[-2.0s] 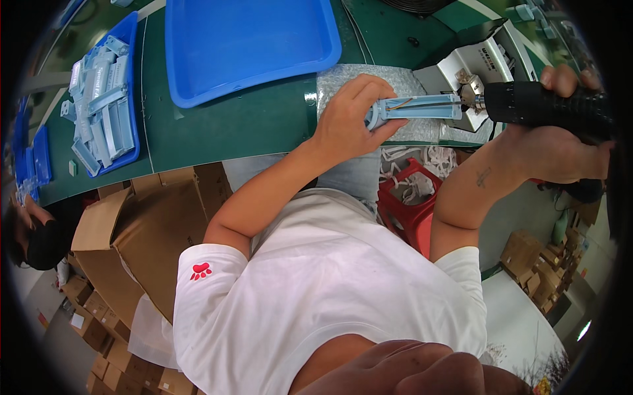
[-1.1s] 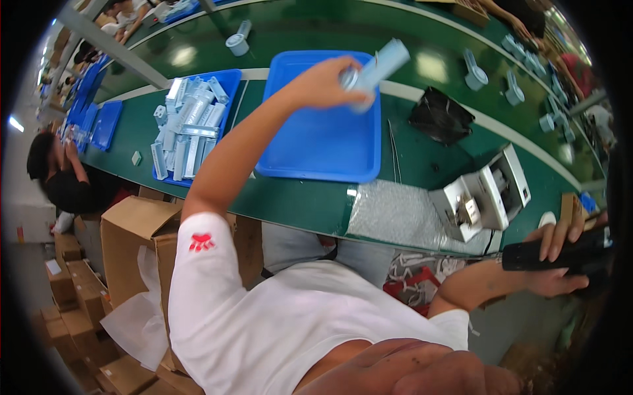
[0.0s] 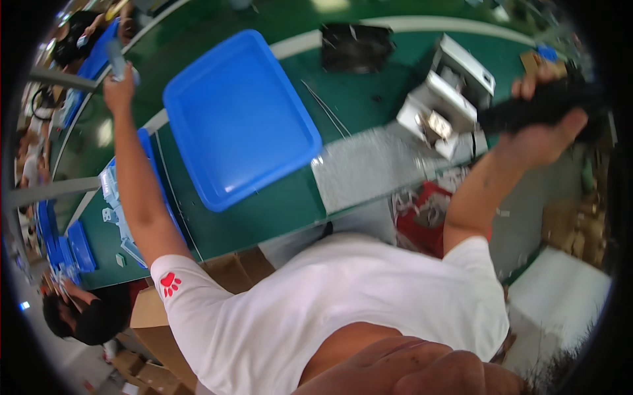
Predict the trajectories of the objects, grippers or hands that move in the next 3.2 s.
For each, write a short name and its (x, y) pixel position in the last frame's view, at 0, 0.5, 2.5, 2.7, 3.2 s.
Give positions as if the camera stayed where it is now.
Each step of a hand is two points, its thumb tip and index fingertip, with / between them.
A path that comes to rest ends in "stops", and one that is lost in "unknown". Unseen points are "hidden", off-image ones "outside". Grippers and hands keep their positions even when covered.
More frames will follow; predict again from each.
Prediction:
light blue plastic housing: (119, 62) (356, 145) (386, 158) (375, 154) (375, 157)
black electric screwdriver: (542, 107) (507, 110) (478, 121) (525, 130) (510, 113)
left hand: (131, 64)/(116, 75) (352, 160)/(337, 144) (376, 172)/(366, 158) (373, 169)/(360, 152) (371, 170)/(359, 155)
right hand: (582, 121)/(553, 68) (568, 80)/(571, 54) (564, 151)/(528, 72) (601, 164)/(577, 93) (575, 131)/(548, 71)

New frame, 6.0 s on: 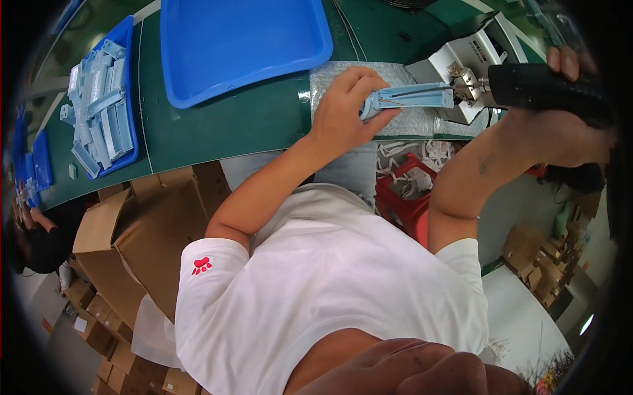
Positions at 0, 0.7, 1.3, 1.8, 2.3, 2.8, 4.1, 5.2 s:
light blue plastic housing: (408, 98) (409, 104) (405, 90) outside outside stops
light blue plastic housing: hidden hidden hidden hidden hidden hidden outside (464, 127)
black electric screwdriver: hidden (535, 92) (579, 120) hidden hidden hidden hidden hidden
left hand: (392, 112)/(386, 90) (392, 113)/(387, 91) (386, 116)/(382, 85) outside outside (367, 27)/(362, 20) outside (358, 95)/(353, 65)

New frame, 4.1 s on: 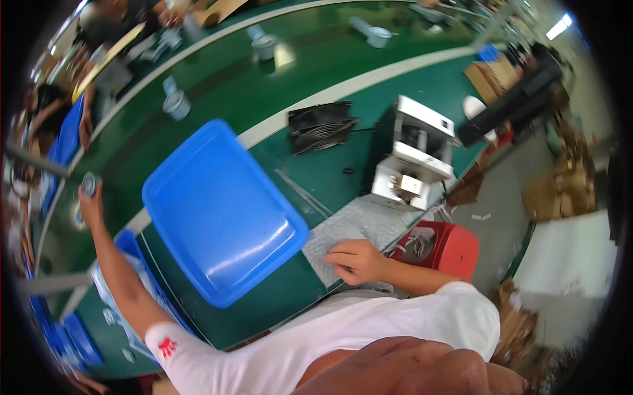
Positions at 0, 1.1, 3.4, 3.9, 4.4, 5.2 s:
light blue plastic housing: (89, 187) (403, 277) (374, 271) (365, 283) (349, 296) (344, 283)
black electric screwdriver: (509, 102) (509, 102) (491, 148) (470, 155) (446, 163) hidden
left hand: (104, 177)/(87, 180) (340, 247)/(326, 228) (356, 245)/(347, 234) (358, 243)/(348, 233) stops
right hand: (339, 262)/(330, 260) (346, 267)/(354, 233) (553, 141)/(509, 99) unknown

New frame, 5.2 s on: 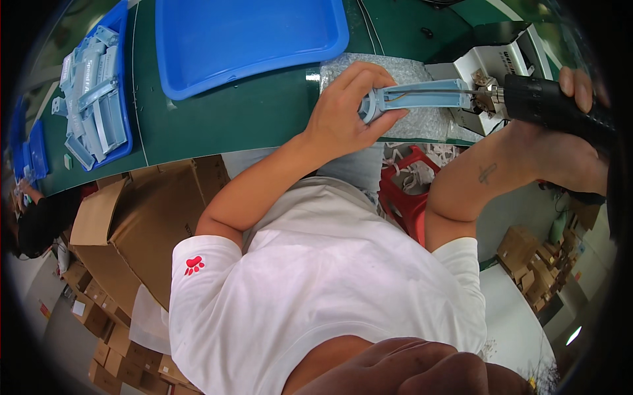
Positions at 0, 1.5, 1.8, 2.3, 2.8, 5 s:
black electric screwdriver: hidden (607, 176) (606, 153) (594, 138) (580, 158) hidden
left hand: (399, 114)/(392, 88) (383, 101)/(379, 81) (386, 104)/(383, 84) (388, 103)/(385, 83) (393, 107)/(390, 86) (390, 109)/(388, 87)

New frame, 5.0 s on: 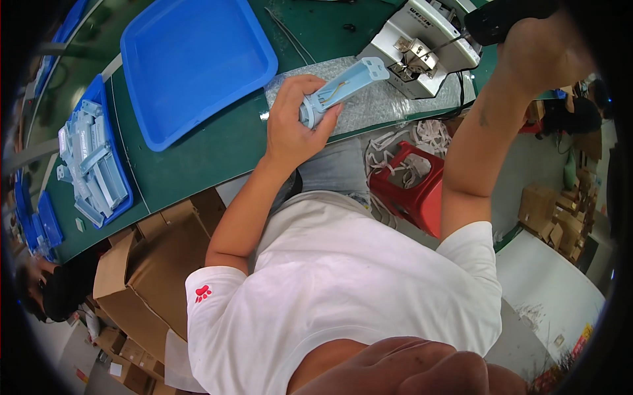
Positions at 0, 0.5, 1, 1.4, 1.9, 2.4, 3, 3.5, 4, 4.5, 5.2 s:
light blue plastic housing: (341, 90) (343, 93) (344, 93) (344, 93) (340, 92) (340, 82) outside stops
black electric screwdriver: hidden (529, 71) (485, 36) (488, 40) (476, 20) (526, 6) hidden hidden hidden hidden hidden
empty blue plastic tray: (197, 61) (197, 61) (197, 61) (197, 61) (197, 61) (197, 61) (197, 61) (197, 61) (163, 61) (142, 62) (151, 61)
left hand: (334, 107)/(322, 88) (339, 109)/(328, 88) (344, 109)/(331, 88) (343, 108)/(330, 89) (334, 105)/(325, 85) (330, 110)/(316, 78) outside outside (349, 202)/(357, 189) (352, 196)/(359, 187) (374, 185)/(378, 179)

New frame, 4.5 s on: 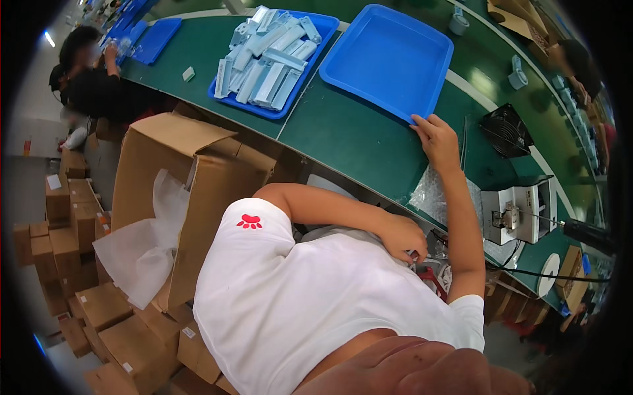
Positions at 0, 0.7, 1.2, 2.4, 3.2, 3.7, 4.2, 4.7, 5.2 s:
left hand: (408, 266)/(415, 264) (412, 274)/(416, 273) (409, 271)/(413, 272) (401, 251)/(412, 245) (373, 189)/(377, 153) (315, 189)/(306, 173) (354, 210)/(353, 199) (424, 279)/(425, 277) (416, 274)/(415, 272)
right hand: (414, 128)/(415, 118) (380, 149)/(373, 140) (398, 159)/(379, 144) (449, 240)/(452, 227) (450, 246)/(457, 232) (427, 221)/(421, 220) (403, 247)/(406, 241) (376, 146)/(380, 142) (354, 154)/(367, 150)

